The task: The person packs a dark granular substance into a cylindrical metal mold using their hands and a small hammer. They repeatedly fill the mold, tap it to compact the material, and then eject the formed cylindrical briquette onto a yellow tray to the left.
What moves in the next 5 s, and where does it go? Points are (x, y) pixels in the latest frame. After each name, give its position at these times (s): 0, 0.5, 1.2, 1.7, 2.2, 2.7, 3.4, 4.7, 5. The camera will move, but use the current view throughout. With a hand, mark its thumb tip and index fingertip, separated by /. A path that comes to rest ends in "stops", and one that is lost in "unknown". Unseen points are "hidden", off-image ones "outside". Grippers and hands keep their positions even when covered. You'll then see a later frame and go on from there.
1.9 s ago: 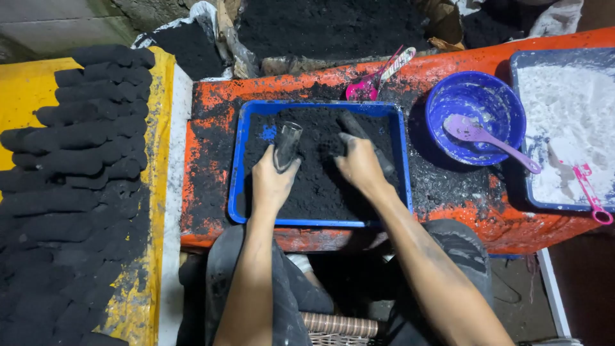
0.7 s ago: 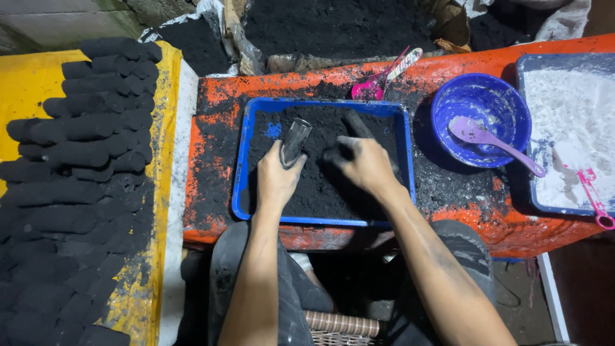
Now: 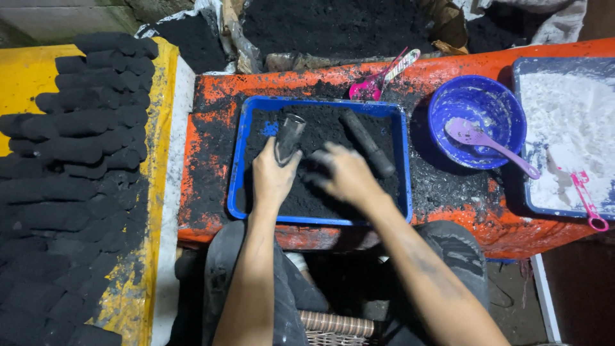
cylindrical metal mold: (289, 137) (287, 136) (292, 140) (292, 143) (302, 163) (308, 196) (292, 172) (288, 171) (285, 172)
left hand: (297, 154)/(286, 147) (296, 153)/(285, 145) (301, 156)/(289, 151) (301, 158)/(290, 156) (313, 177)/(294, 163) (320, 213)/(298, 195) (313, 184)/(298, 176) (312, 180)/(298, 177) (310, 179)/(296, 177)
right hand: (312, 181)/(313, 157) (345, 165)/(342, 149) (346, 161)/(349, 149) (355, 174)/(352, 145) (347, 195)/(344, 168) (354, 229)/(349, 211) (348, 186)/(349, 166) (361, 205)/(349, 185) (356, 179)/(353, 163)

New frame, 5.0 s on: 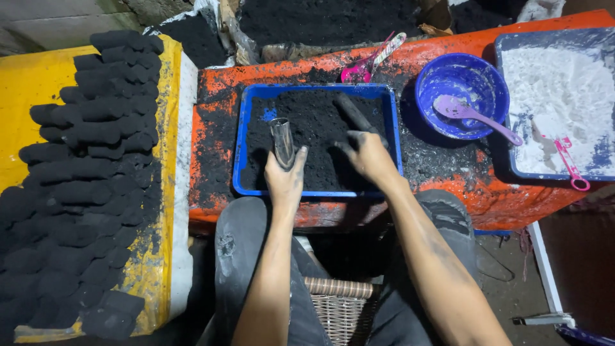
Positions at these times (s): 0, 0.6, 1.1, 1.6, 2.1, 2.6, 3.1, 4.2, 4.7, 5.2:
right hand: (348, 149)/(345, 135) (314, 178)/(324, 130) (330, 145)/(330, 124) (340, 130)/(345, 116) (345, 138)/(343, 125) (341, 120)/(342, 114) (337, 143)/(335, 119) (339, 172)/(331, 155) (359, 178)/(355, 165) (346, 161)/(350, 154)

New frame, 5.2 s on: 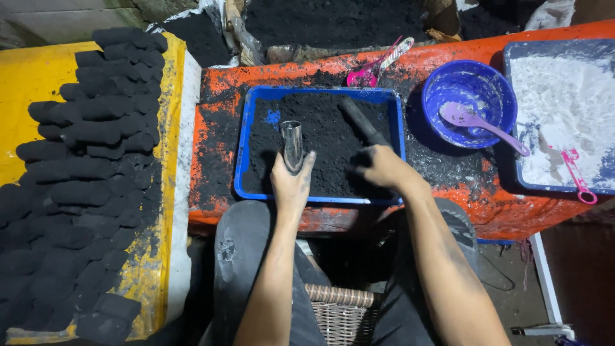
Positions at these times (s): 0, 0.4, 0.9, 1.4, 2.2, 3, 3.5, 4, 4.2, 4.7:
right hand: (351, 168)/(354, 161) (350, 150)/(354, 138) (385, 194)/(386, 186) (352, 153)/(356, 146) (364, 193)/(366, 178) (357, 151)/(357, 135) (350, 161)/(350, 147) (342, 136)/(341, 129) (345, 140)/(345, 132) (338, 145)/(339, 132)

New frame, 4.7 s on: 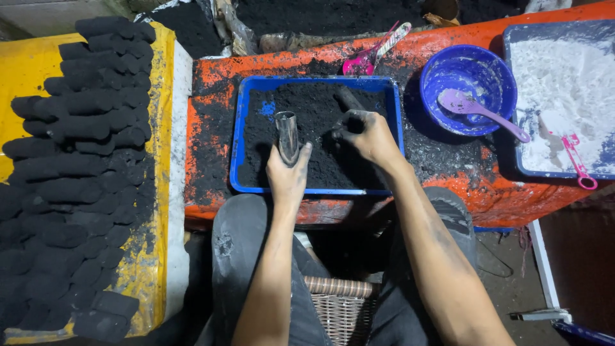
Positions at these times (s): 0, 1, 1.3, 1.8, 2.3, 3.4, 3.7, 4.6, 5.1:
right hand: (335, 135)/(335, 121) (325, 156)/(326, 143) (332, 135)/(330, 121) (351, 133)/(355, 118) (362, 175)/(355, 165) (332, 159)/(330, 134) (330, 158)/(324, 138) (324, 151)/(329, 141) (321, 134)/(327, 121)

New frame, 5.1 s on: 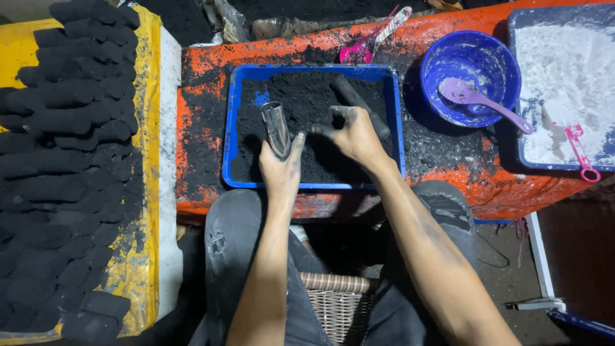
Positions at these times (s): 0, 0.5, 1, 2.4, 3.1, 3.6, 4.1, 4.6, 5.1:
cylindrical metal mold: (276, 129) (212, 127) stops
left hand: (302, 136)/(289, 137) (244, 128)/(233, 133) stops
right hand: (316, 127)/(322, 113) (292, 177)/(277, 159) (302, 168)/(284, 155) (273, 169)/(270, 167) (313, 134)/(310, 112) (274, 170)/(263, 165) (318, 107)/(322, 95) (318, 170)/(313, 162) (324, 124)/(324, 114)

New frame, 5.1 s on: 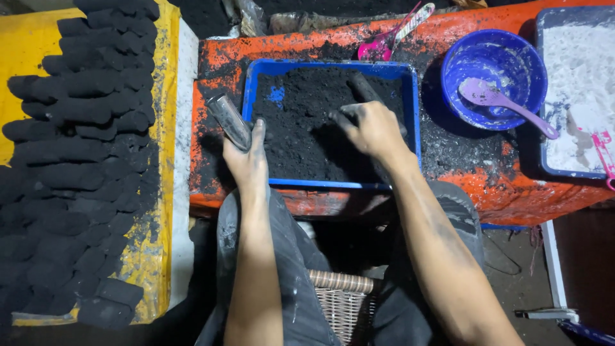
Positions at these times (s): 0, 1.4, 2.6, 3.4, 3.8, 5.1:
cylindrical metal mold: (230, 121) (237, 119) (279, 123) (312, 132) (318, 130) (309, 129)
left hand: (259, 122)/(249, 124) (270, 122)/(258, 125) (299, 130)/(285, 118) (327, 139)/(313, 123) (327, 143)/(313, 122) (324, 139)/(301, 123)
right hand: (342, 122)/(342, 112) (353, 167)/(353, 163) (330, 139)/(332, 104) (358, 86)/(358, 94) (359, 62)/(348, 67) (355, 79)/(345, 90)

